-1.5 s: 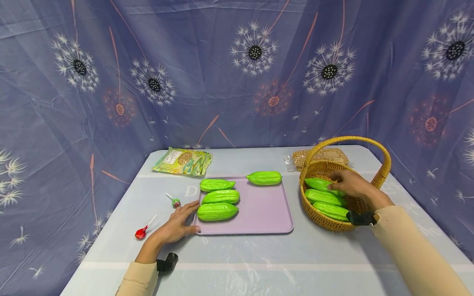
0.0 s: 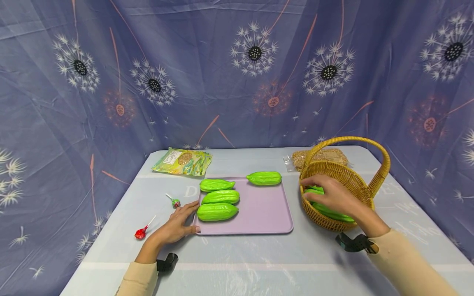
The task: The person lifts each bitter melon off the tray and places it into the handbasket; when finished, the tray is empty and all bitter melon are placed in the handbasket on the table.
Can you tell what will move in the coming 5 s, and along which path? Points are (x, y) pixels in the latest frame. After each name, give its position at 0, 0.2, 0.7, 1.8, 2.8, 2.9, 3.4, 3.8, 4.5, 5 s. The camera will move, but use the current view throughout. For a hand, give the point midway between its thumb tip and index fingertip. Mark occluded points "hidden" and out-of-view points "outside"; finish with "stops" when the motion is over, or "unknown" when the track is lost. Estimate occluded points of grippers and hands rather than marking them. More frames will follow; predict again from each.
green bitter melon: (264, 178) (264, 178) (264, 178) (264, 178) (264, 178) (264, 178) (264, 178) (263, 178) (259, 183) (258, 187)
right hand: (304, 191) (297, 193) (282, 192) (268, 182) (267, 176) (267, 176) (266, 176) (265, 178) (261, 183) (258, 182)

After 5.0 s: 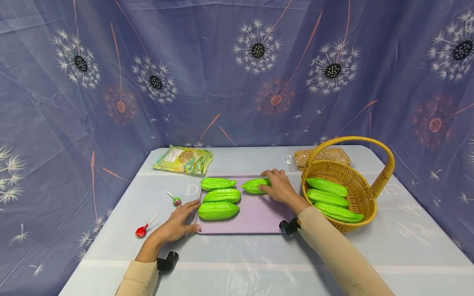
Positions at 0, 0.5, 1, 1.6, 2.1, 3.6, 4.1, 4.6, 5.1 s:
green bitter melon: (259, 186) (259, 186) (259, 190) (261, 193) (261, 194) (310, 183) (327, 182) (334, 178) (333, 168)
right hand: (260, 182) (261, 178) (261, 186) (263, 192) (264, 193) (316, 183) (335, 182) (343, 177) (341, 167)

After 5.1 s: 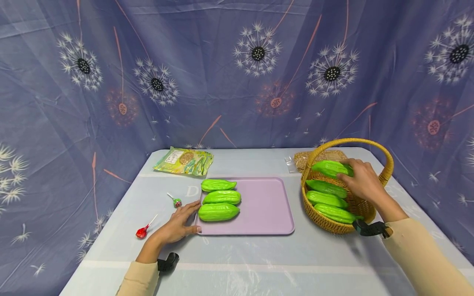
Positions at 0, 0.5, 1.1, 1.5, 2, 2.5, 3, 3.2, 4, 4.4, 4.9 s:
green bitter melon: (333, 169) (331, 168) (330, 172) (330, 175) (330, 177) (328, 178) stops
right hand: (341, 168) (338, 166) (338, 171) (338, 174) (337, 176) (337, 177) (334, 176) (333, 176) (327, 171) (322, 173) (312, 184)

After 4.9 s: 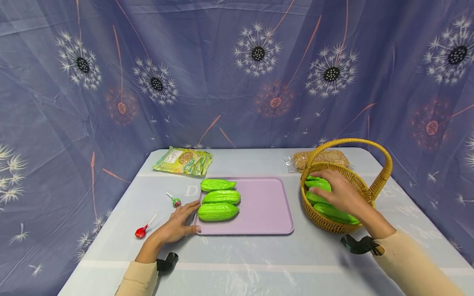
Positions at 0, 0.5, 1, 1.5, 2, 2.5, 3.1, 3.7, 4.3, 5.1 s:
green bitter melon: (218, 212) (218, 212) (218, 212) (218, 212) (218, 212) (218, 212) (218, 212) (227, 212) (244, 213) (259, 216)
right hand: (312, 184) (289, 198) (268, 206) (247, 211) (230, 213) (221, 214) (219, 214) (231, 212) (250, 214) (264, 216)

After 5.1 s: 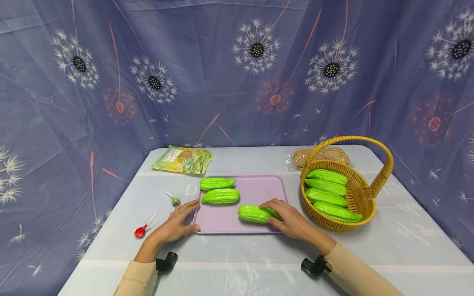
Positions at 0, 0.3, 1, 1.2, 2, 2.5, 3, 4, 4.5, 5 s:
green bitter melon: (258, 215) (260, 213) (261, 209) (261, 209) (279, 199) (307, 193) (328, 189) (347, 189) stops
right hand: (263, 215) (264, 215) (264, 211) (265, 211) (285, 201) (315, 197) (337, 193) (355, 192) stops

